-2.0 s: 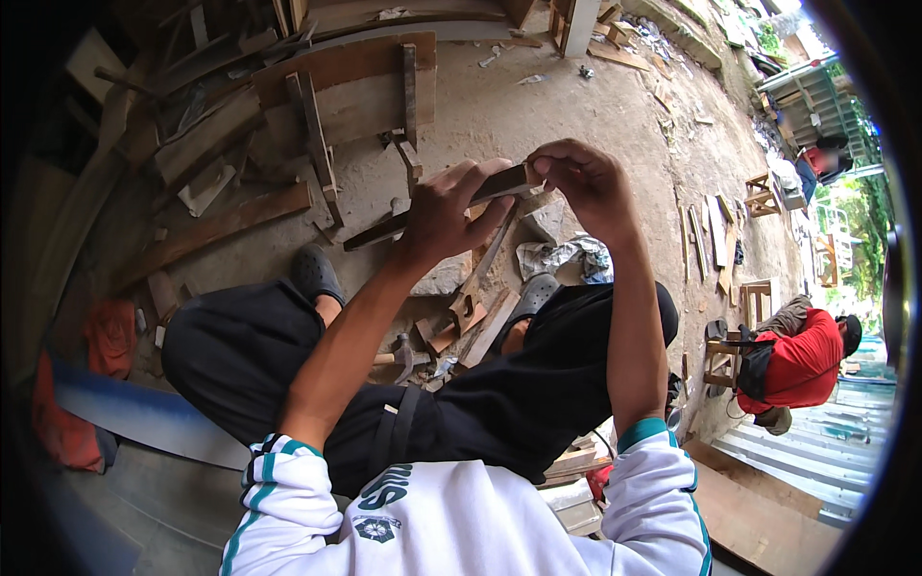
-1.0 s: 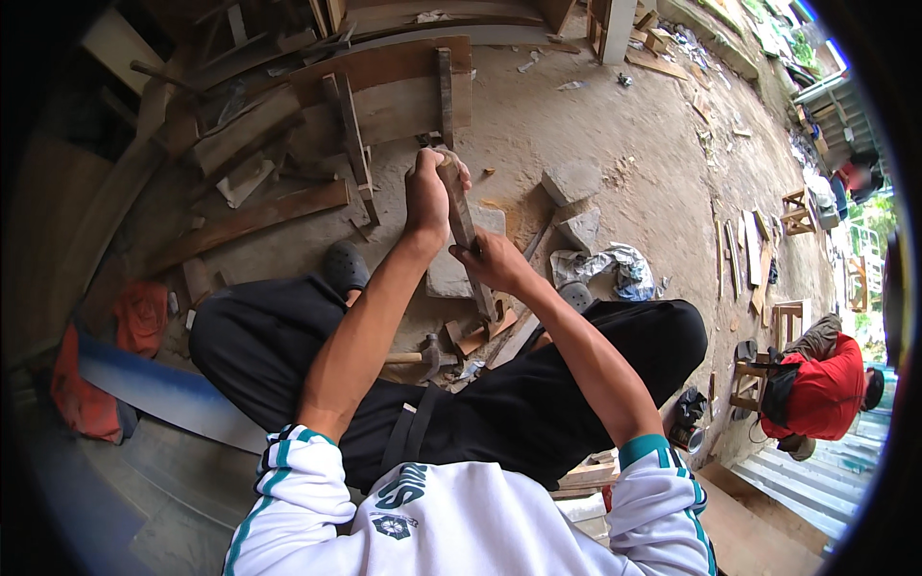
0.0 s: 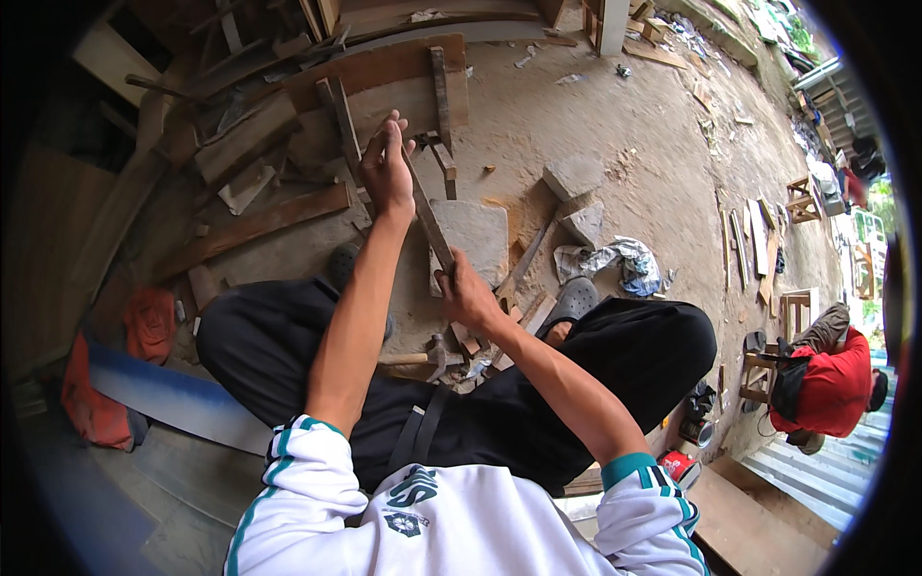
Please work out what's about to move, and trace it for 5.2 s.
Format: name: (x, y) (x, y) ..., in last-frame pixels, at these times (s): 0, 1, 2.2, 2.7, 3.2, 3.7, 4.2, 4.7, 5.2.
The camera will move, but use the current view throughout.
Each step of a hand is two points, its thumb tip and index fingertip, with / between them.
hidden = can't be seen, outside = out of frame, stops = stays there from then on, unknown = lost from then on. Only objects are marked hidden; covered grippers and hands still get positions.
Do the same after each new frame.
tapered wooden leg piece: (429, 223) (441, 155) stops
left hand: (388, 124)/(400, 116) (437, 108)/(408, 89) (432, 94)/(411, 83) (438, 94)/(413, 86) (439, 94)/(416, 73) stops
right hand: (443, 276)/(451, 250) (436, 172)/(452, 156) (437, 180)/(450, 170) (442, 182)/(455, 171) stops

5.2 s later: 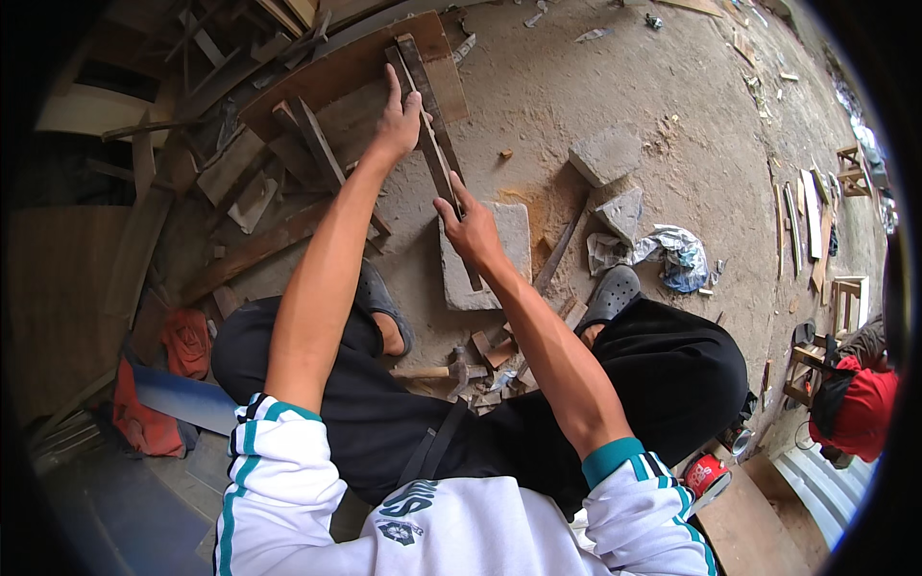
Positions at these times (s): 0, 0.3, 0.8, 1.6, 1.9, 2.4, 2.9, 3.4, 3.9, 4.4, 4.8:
left hand: (419, 93)/(384, 67) (420, 92)/(387, 69) (414, 100)/(378, 66) (425, 114)/(389, 89) (439, 152)/(420, 142) (435, 153)/(427, 139) (441, 150)/(413, 126) (443, 153)/(405, 111) (442, 150)/(405, 108) (441, 135)/(401, 108) (442, 136)/(402, 110)

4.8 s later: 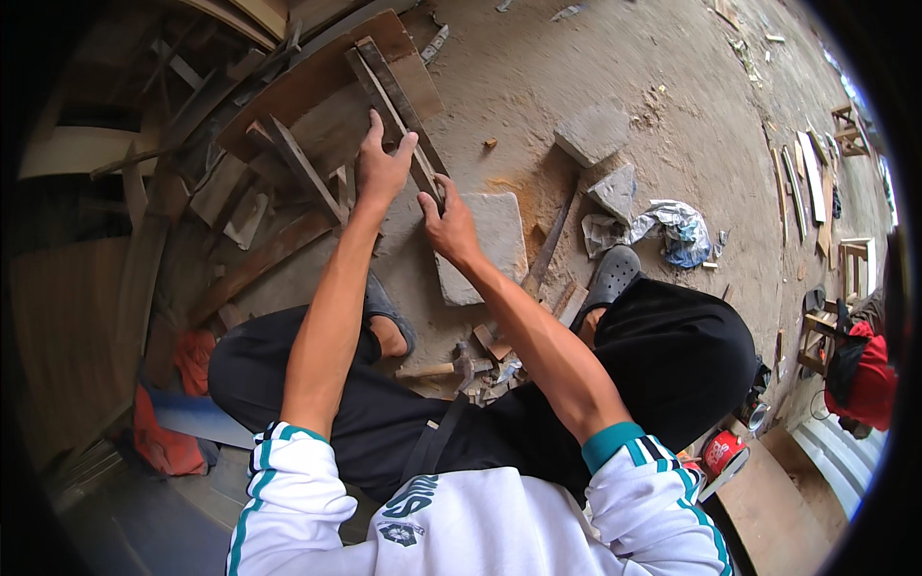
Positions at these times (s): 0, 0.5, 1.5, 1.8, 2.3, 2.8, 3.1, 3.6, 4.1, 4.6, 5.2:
tapered wooden leg piece: (418, 166) (417, 165) (484, 249) (514, 255) (545, 253) (540, 248) (545, 250) (571, 254) (614, 276) (616, 280) (603, 277)
dark tapered wooden leg piece: (305, 167) (313, 170) (481, 248) (512, 266) (554, 279) (549, 274) (553, 276) (575, 275) (616, 297) (621, 304) (608, 298)
left hand: (415, 134)/(373, 113) (317, 140)/(279, 165) (423, 175)/(472, 175) (496, 178)/(512, 186) (566, 191)/(554, 200) (556, 191)/(546, 198) (560, 192)/(551, 201) (589, 199)/(576, 203) (646, 221)/(629, 230) (658, 231)/(633, 225) (631, 214)/(627, 230)
right hand: (422, 197)/(439, 175) (429, 218)/(445, 196) (498, 302)/(514, 281) (518, 310)/(537, 280) (539, 312)/(562, 285) (538, 310)/(560, 280) (542, 311)/(564, 282) (555, 315)/(582, 290) (588, 329)/(617, 312) (594, 328)/(618, 312) (585, 325)/(611, 308)

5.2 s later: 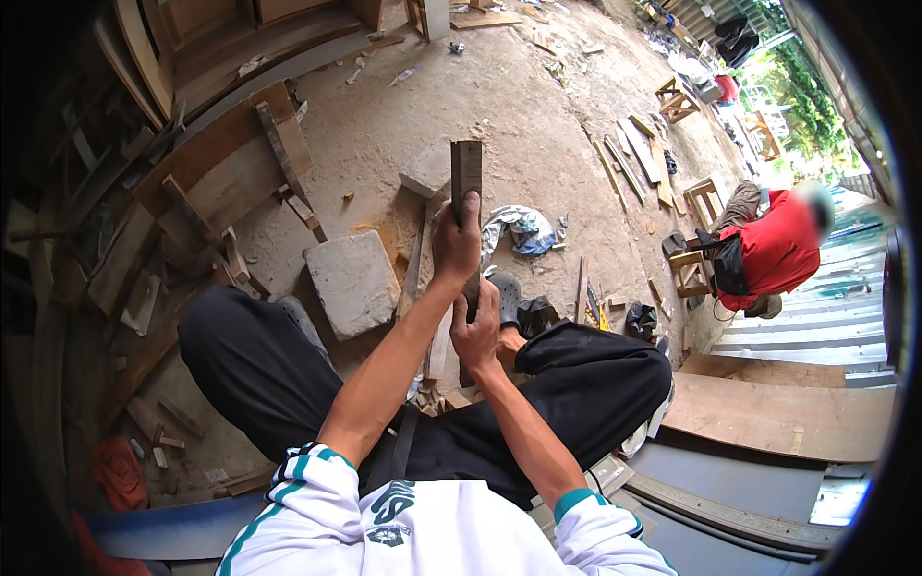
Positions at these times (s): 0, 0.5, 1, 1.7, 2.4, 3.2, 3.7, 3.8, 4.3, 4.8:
tapered wooden leg piece: (462, 252) hidden hidden hidden hidden (464, 250) (450, 250) (449, 248) (430, 246) (418, 253)
dark tapered wooden leg piece: (471, 262) (467, 264) (464, 265) (450, 270) (453, 270) (453, 276) (439, 270) (438, 268) (423, 270) (419, 276)
left hand: (470, 195)/(472, 215) (459, 197)/(466, 216) (453, 194)/(463, 227) (425, 202)/(438, 232) (461, 220)/(455, 223) (462, 238)/(472, 220) (447, 240)/(460, 224) (447, 236)/(457, 219) (353, 198)/(429, 219) (353, 195)/(418, 228)
right hand: (462, 294)/(478, 275) (460, 298)/(481, 274) (457, 295)/(476, 278) (450, 298)/(462, 282) (449, 298)/(468, 279) (458, 279)/(452, 273) (439, 281)/(433, 274) (438, 280)/(434, 274) (427, 287)/(440, 276) (423, 285)/(435, 264)

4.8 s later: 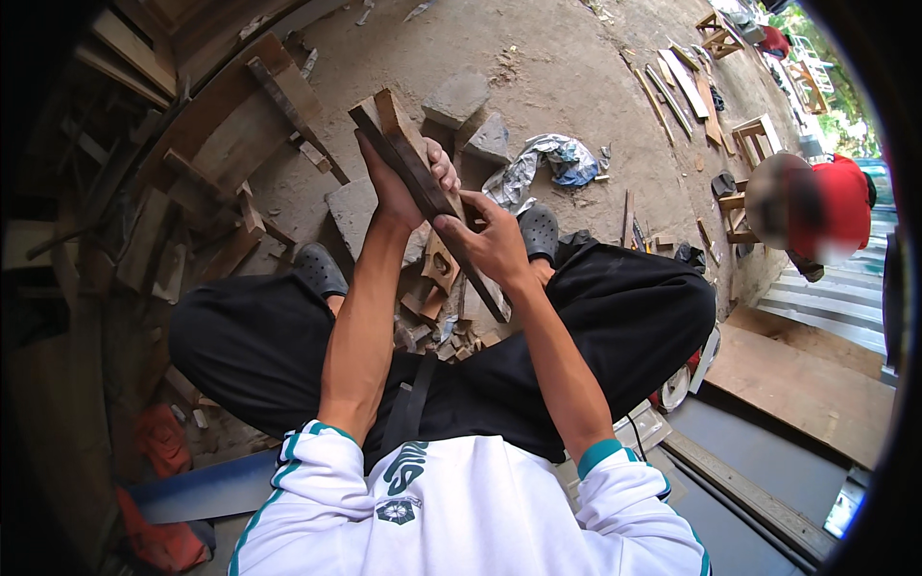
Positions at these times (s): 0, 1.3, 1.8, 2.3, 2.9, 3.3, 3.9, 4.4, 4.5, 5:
tapered wooden leg piece: (432, 187) (423, 210) (446, 215) (408, 229) (358, 232) (311, 270) (320, 285) (328, 297) stops
dark tapered wooden leg piece: (435, 212) (424, 231) (448, 229) (405, 234) (361, 248) (318, 285) (323, 299) (329, 307) stops
hand saw with wooden handle: (442, 248) (442, 248) (442, 248) (442, 248) (442, 248) (442, 248) (447, 218) (474, 214) stops
flat reddish wood offcut: (434, 301) (434, 301) (434, 301) (434, 301) (434, 301) (434, 301) (443, 288) (463, 291) stops
left hand: (352, 132)/(430, 159) (371, 142)/(414, 171) (412, 137)/(431, 154) (357, 165)/(398, 190) (290, 170)/(333, 188) (241, 227)/(287, 236) (264, 234)/(306, 248) (280, 241)/(317, 258) stops
right hand: (440, 222)/(455, 198) (439, 215)/(428, 228) (447, 204)/(445, 204) (405, 239)/(420, 233) (477, 252)/(482, 255) (413, 309)/(410, 303) (455, 300)/(449, 282) (432, 317)/(431, 301) (443, 308)/(447, 301) (441, 314)/(434, 297)

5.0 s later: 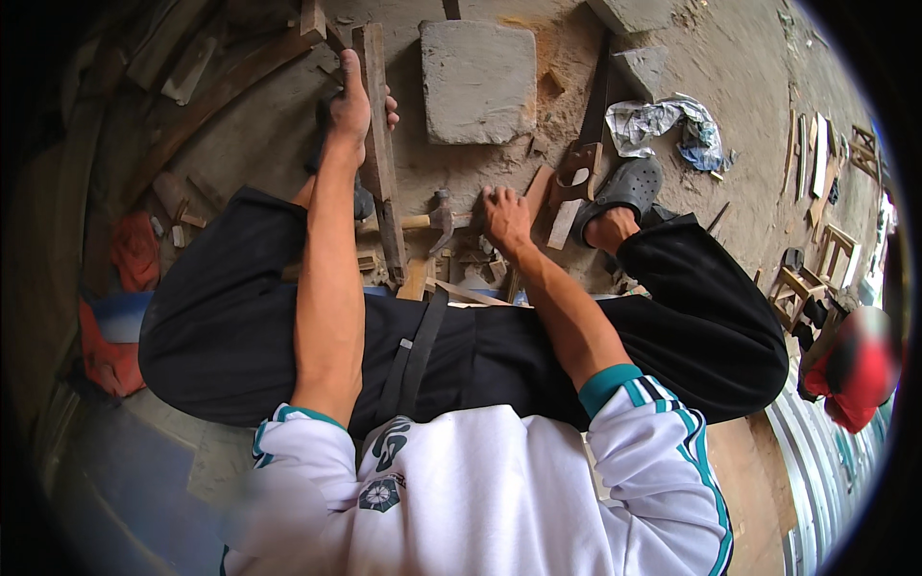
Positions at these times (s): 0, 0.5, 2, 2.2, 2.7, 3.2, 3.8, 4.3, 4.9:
tapered wooden leg piece: (382, 144) (385, 148) (459, 122) (568, 120) (546, 154) (553, 153) (560, 158) (593, 143) (561, 176)
dark tapered wooden leg piece: (377, 163) (382, 164) (452, 137) (554, 131) (535, 164) (543, 163) (550, 168) (585, 139) (552, 173)
small thin nail: hidden hidden hidden hidden hidden (636, 163) (632, 155) (672, 171) (710, 161)
left hand: (349, 53)/(387, 92) (343, 53)/(385, 92) (443, 5)/(477, 55) (614, 20)/(599, 71) (583, 89)/(556, 134) (592, 92)/(560, 138) (602, 117)/(564, 152) (653, 150)/(591, 143) (670, 197)/(612, 174)
right hand: (491, 208)/(492, 186) (480, 193)/(480, 165) (540, 173)/(544, 163) (617, 169)/(626, 163) (628, 176)/(627, 172) (636, 166)/(637, 165) (640, 153)/(641, 163) (676, 177)/(676, 179) (725, 180)/(717, 165)

